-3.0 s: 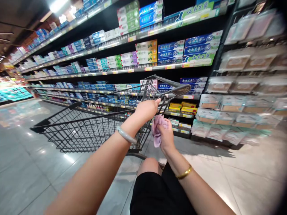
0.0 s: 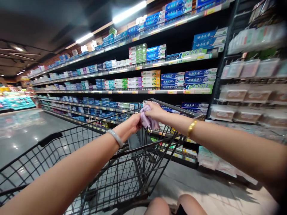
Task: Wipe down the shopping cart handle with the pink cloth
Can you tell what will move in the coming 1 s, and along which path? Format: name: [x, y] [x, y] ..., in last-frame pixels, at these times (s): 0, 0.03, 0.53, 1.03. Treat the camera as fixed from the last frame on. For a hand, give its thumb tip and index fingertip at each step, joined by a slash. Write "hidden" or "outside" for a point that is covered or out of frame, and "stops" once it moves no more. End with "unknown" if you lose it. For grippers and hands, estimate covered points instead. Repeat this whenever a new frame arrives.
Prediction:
pink cloth: [148, 118] [145, 118] [131, 127] [126, 120]
dark wire shopping cart: [109, 164] [107, 165] [94, 167] [99, 156]
left hand: [147, 113]/[147, 115] [145, 114]/[145, 116] [128, 120]/[126, 124] [121, 120]/[120, 125]
right hand: [149, 117]/[146, 113] [147, 117]/[144, 113] [125, 123]/[126, 124] [123, 115]/[123, 116]

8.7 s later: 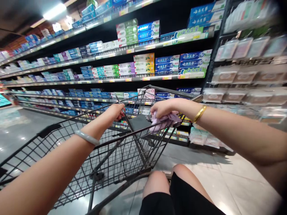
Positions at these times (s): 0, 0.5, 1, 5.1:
pink cloth: [162, 121] [153, 126] [152, 116] [155, 131]
dark wire shopping cart: [110, 146] [111, 147] [112, 148] [119, 149]
left hand: [124, 107]/[124, 110] [137, 101]/[137, 106] [150, 97]/[146, 102] [161, 114]/[161, 122]
right hand: [159, 119]/[155, 120] [149, 124]/[144, 124] [153, 117]/[150, 113] [157, 118]/[154, 118]

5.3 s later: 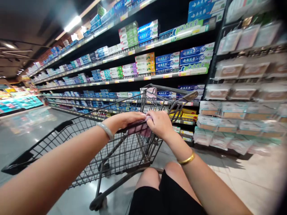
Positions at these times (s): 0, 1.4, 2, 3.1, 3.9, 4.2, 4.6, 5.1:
pink cloth: [140, 127] [131, 139] [126, 134] [133, 136] [140, 140] [135, 138] [132, 142] [130, 143]
dark wire shopping cart: [114, 139] [130, 133] [133, 132] [129, 134] [131, 134] [129, 134] [127, 135] [123, 137]
left hand: [148, 118]/[149, 123] [138, 128]/[139, 126] [132, 129]/[131, 129] [132, 141]/[133, 130] [137, 145]/[141, 141] [132, 144]/[135, 138] [129, 148]/[132, 141] [125, 151]/[128, 143]
right hand: [149, 117]/[148, 116] [147, 118]/[148, 121] [147, 118]/[148, 121] [147, 119]/[148, 121] [147, 119]/[147, 120] [148, 119]/[147, 120] [147, 120]/[146, 119] [134, 127]/[132, 124]

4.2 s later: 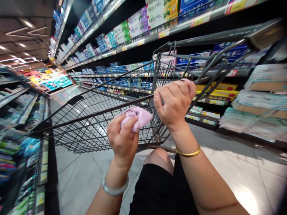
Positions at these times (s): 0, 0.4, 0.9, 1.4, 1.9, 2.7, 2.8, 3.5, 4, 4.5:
pink cloth: [137, 118] [134, 123] [132, 124] [120, 121] [120, 125] [135, 130] [135, 135] [112, 127] [95, 126] [112, 130]
dark wire shopping cart: [128, 113] [124, 115] [120, 116] [116, 117] [117, 117] [116, 117] [115, 118] stops
left hand: [134, 126]/[137, 119] [130, 129]/[133, 123] [127, 132]/[129, 124] [120, 126]/[120, 119] [118, 131]/[117, 125] [132, 137]/[134, 131] [132, 141]/[135, 135] [109, 133]/[109, 126] [98, 131]/[91, 126] [109, 136]/[109, 130]
right hand: [156, 92]/[155, 94] [155, 93]/[154, 92] [134, 103]/[132, 99] [135, 103]/[134, 99] [136, 104]/[134, 99] [136, 104]/[133, 99] [136, 105]/[133, 98] stops

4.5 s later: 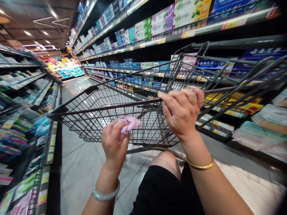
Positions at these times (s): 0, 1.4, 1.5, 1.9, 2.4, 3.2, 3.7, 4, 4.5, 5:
pink cloth: [128, 124] [117, 120] [124, 128] [121, 122] [129, 116] [122, 126] [119, 128] [118, 133] [120, 147] [130, 138]
dark wire shopping cart: [135, 112] [136, 112] [136, 112] [136, 112] [137, 112] [137, 112] [135, 113] [135, 116] [129, 125] [117, 123]
left hand: [125, 130]/[126, 124] [117, 126]/[115, 121] [121, 132]/[121, 127] [121, 126]/[120, 119] [126, 123]/[124, 117] [119, 131]/[118, 125] [117, 132]/[115, 124] [117, 136]/[115, 130] [118, 151]/[117, 146] [126, 144]/[128, 137]
right hand: [163, 103]/[158, 95] [163, 102]/[160, 96] [163, 102]/[160, 96] [163, 102]/[160, 96] [163, 102]/[160, 96] [160, 105]/[158, 96] [160, 106]/[159, 97] [164, 107]/[161, 100] [171, 106]/[167, 102] [147, 110]/[140, 100]

